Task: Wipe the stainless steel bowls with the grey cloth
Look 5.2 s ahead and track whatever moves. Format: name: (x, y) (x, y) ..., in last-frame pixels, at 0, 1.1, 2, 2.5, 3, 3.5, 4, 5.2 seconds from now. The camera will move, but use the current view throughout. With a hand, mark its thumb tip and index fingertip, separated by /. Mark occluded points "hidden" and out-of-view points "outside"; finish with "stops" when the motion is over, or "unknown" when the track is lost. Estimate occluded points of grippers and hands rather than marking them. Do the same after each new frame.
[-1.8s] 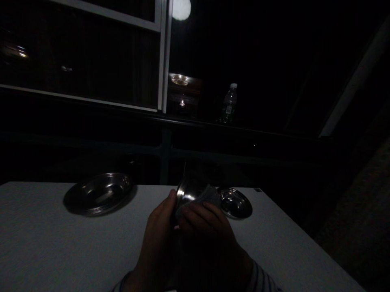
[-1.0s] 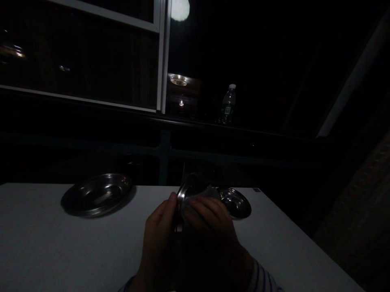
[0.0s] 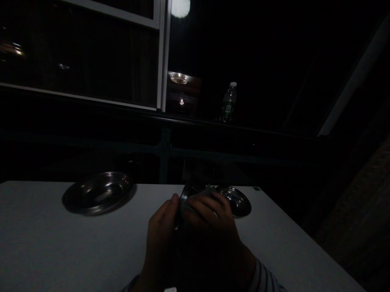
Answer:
stainless steel bowl: (190, 204) (194, 204) (197, 202) (195, 200) (197, 200) (197, 207) (196, 204) (196, 202)
grey cloth: (199, 195) (205, 194) (206, 193) (207, 190) (209, 193) (200, 199) (205, 195) (207, 193)
left hand: (179, 196)/(182, 216) (183, 196)/(182, 220) (188, 207)/(193, 209) (190, 196)/(194, 212) (187, 198)/(189, 216) (192, 199)/(191, 220) (183, 195)/(194, 209) (192, 197)/(195, 207)
right hand: (193, 220)/(186, 212) (190, 225)/(183, 213) (191, 224)/(185, 209) (196, 219)/(189, 205) (191, 224)/(184, 212) (202, 212)/(195, 201) (192, 221)/(187, 211) (193, 221)/(186, 208)

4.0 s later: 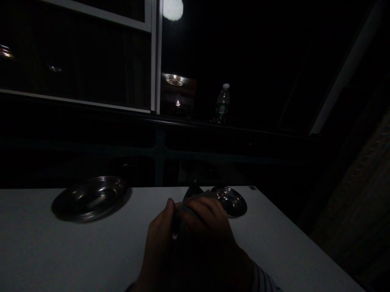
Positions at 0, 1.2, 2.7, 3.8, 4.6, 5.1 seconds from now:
grey cloth: (199, 197) (200, 195) (200, 198) (194, 206) (198, 203) (200, 198)
left hand: (176, 198)/(188, 211) (184, 200)/(188, 210) (177, 197)/(184, 215) (187, 202)/(190, 224) (189, 203)/(190, 225) (173, 210)/(171, 204)
right hand: (185, 224)/(180, 214) (186, 224)/(179, 211) (183, 230)/(177, 218) (197, 210)/(190, 200) (205, 204)/(198, 191) (182, 235)/(174, 223)

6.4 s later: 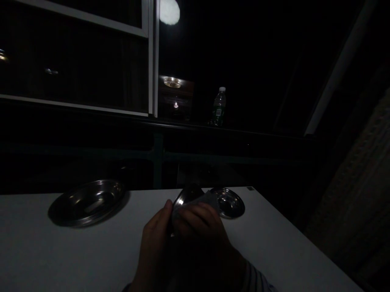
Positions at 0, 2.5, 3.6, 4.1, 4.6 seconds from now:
grey cloth: (202, 200) (185, 210) (199, 206) (193, 207) (189, 208)
left hand: (176, 201)/(178, 220) (181, 206)/(187, 222) (195, 215)/(205, 221) (191, 213)/(200, 218) (188, 208)/(196, 212)
right hand: (182, 233)/(176, 220) (186, 221)/(181, 205) (203, 205)/(196, 191) (197, 210)/(191, 194) (192, 216)/(186, 199)

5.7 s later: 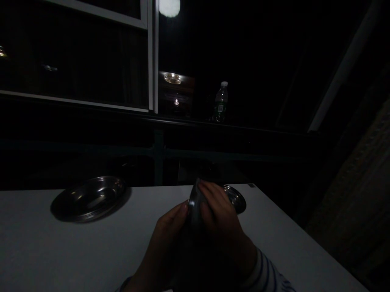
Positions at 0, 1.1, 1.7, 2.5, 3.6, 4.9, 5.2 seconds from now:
stainless steel bowl: (194, 207) (194, 204) (195, 196) (193, 202) (181, 213) hidden (174, 197)
grey cloth: (198, 202) (208, 202) (209, 195) (207, 195) (199, 204) (203, 204) (203, 203)
left hand: (191, 204)/(199, 210) (182, 200)/(188, 207) (182, 198)/(184, 209) (181, 198)/(184, 212) (165, 189)/(169, 197) unknown
right hand: (201, 205)/(195, 187) (214, 195)/(207, 182) (186, 233)/(179, 219) (188, 224)/(181, 208) (202, 210)/(193, 191) (209, 209)/(205, 185) (196, 223)/(204, 199)

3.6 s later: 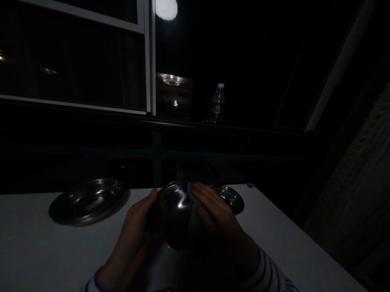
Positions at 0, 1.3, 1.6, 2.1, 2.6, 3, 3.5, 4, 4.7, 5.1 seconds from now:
stainless steel bowl: (177, 214) hidden (171, 198) (171, 201) (182, 208) (188, 222) (184, 218) (178, 213) (176, 218) (176, 219)
grey cloth: (195, 204) (199, 205) (199, 204) (194, 209) (185, 204) (204, 200) (210, 188) (195, 192) (191, 195) (191, 194)
right hand: (198, 211)/(189, 192) (205, 209)/(201, 186) (193, 223)/(200, 200) (179, 236)/(170, 223) (183, 221)/(176, 203) (212, 194)/(206, 184) (217, 192)/(213, 182) (200, 208)/(191, 190) (193, 214)/(183, 201) (192, 217)/(182, 203)

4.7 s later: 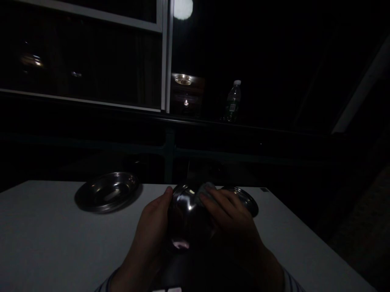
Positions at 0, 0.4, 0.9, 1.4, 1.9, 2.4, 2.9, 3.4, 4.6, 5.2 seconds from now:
grey cloth: (205, 193) (206, 192) (204, 196) (195, 204) (198, 206) (203, 201) (201, 202) (201, 200) (206, 195) (219, 193)
left hand: (177, 188)/(184, 198) (178, 188)/(183, 200) (178, 188)/(184, 200) (177, 188)/(183, 201) (178, 188)/(185, 201) (179, 190)/(186, 202) (175, 191)/(183, 198) (178, 188)/(185, 202) (181, 188)/(186, 200) (170, 185)/(177, 187)
right hand: (208, 213)/(197, 199) (206, 216)/(197, 201) (202, 222)/(192, 205) (194, 228)/(182, 216) (200, 228)/(186, 215) (201, 226)/(192, 209) (194, 228)/(185, 215) (201, 225)/(191, 209) (210, 219)/(199, 203) (228, 204)/(216, 191)

